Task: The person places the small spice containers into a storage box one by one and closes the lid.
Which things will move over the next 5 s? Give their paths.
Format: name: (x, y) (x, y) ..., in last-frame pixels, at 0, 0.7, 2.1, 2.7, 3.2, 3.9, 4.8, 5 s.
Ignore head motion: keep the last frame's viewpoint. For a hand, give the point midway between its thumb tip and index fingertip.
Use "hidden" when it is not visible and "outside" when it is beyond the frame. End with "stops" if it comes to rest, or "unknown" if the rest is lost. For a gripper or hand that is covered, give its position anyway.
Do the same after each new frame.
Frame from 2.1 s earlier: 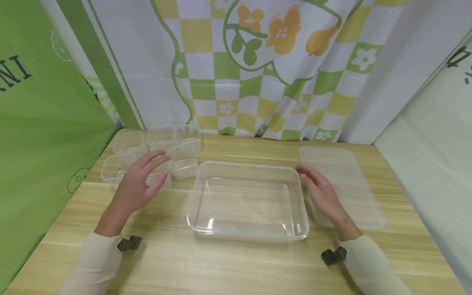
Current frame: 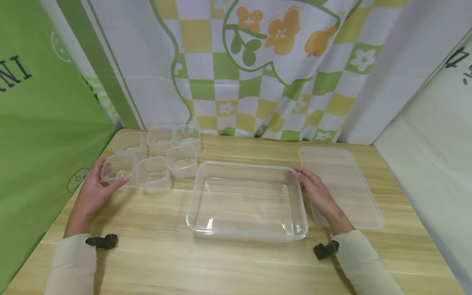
small clear plastic container: (119, 170) (120, 170) (117, 171) (110, 161) (128, 153) (183, 160) (244, 201) (252, 207)
left hand: (119, 166) (119, 166) (117, 165) (109, 159) (127, 151) (180, 158) (241, 197) (249, 202)

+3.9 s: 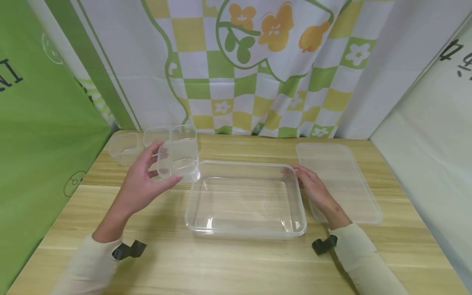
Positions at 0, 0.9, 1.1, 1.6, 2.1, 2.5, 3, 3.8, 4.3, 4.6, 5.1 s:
small clear plastic container: (178, 161) (241, 200) (249, 205) (260, 210) (270, 212) (275, 215) (281, 216) stops
left hand: (176, 159) (238, 195) (247, 200) (259, 204) (271, 205) (275, 206) (277, 209) (277, 209) (266, 203) (247, 190) (209, 182)

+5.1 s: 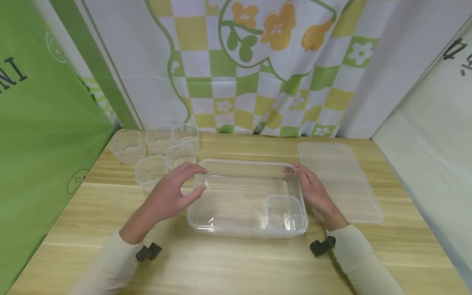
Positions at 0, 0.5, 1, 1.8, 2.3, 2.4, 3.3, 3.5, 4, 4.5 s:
small clear plastic container: (151, 171) (151, 171) (151, 171) (153, 174) (153, 174) (152, 173) (150, 170) (151, 169) (154, 166) (166, 160)
left hand: (210, 181) (180, 176) (155, 170) (150, 169) (150, 169) (150, 169) (149, 166) (149, 166) (152, 162) (165, 157)

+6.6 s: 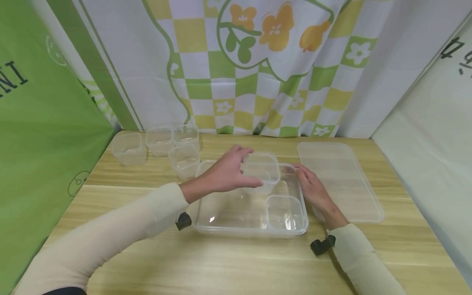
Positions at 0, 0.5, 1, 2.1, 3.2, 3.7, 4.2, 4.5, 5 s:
small clear plastic container: (260, 172) (266, 174) (273, 176) (280, 181) stops
left hand: (261, 165) (266, 168) (273, 169) (279, 179) (279, 178) (280, 175) (270, 166) (256, 160) (225, 150)

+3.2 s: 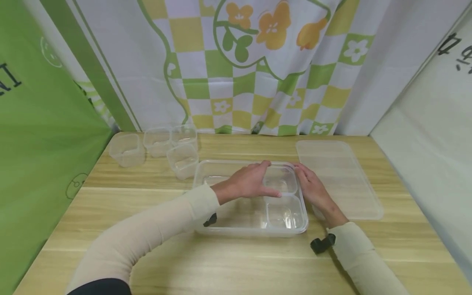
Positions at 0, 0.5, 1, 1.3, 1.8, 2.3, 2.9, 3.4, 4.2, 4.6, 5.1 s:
left hand: (278, 177) (278, 174) (269, 166) (255, 160) (223, 150) (196, 150) (180, 156) (180, 161) (179, 159) stops

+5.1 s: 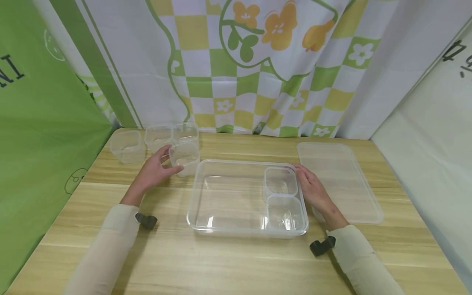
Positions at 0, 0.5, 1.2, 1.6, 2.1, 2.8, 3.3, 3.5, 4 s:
small clear plastic container: (184, 159) (184, 159) (181, 157) (179, 152) (191, 151) (218, 171) (235, 195) (239, 199) (246, 206)
left hand: (180, 155) (180, 155) (176, 154) (176, 149) (185, 147) (211, 167) (229, 189) (233, 193) (242, 200)

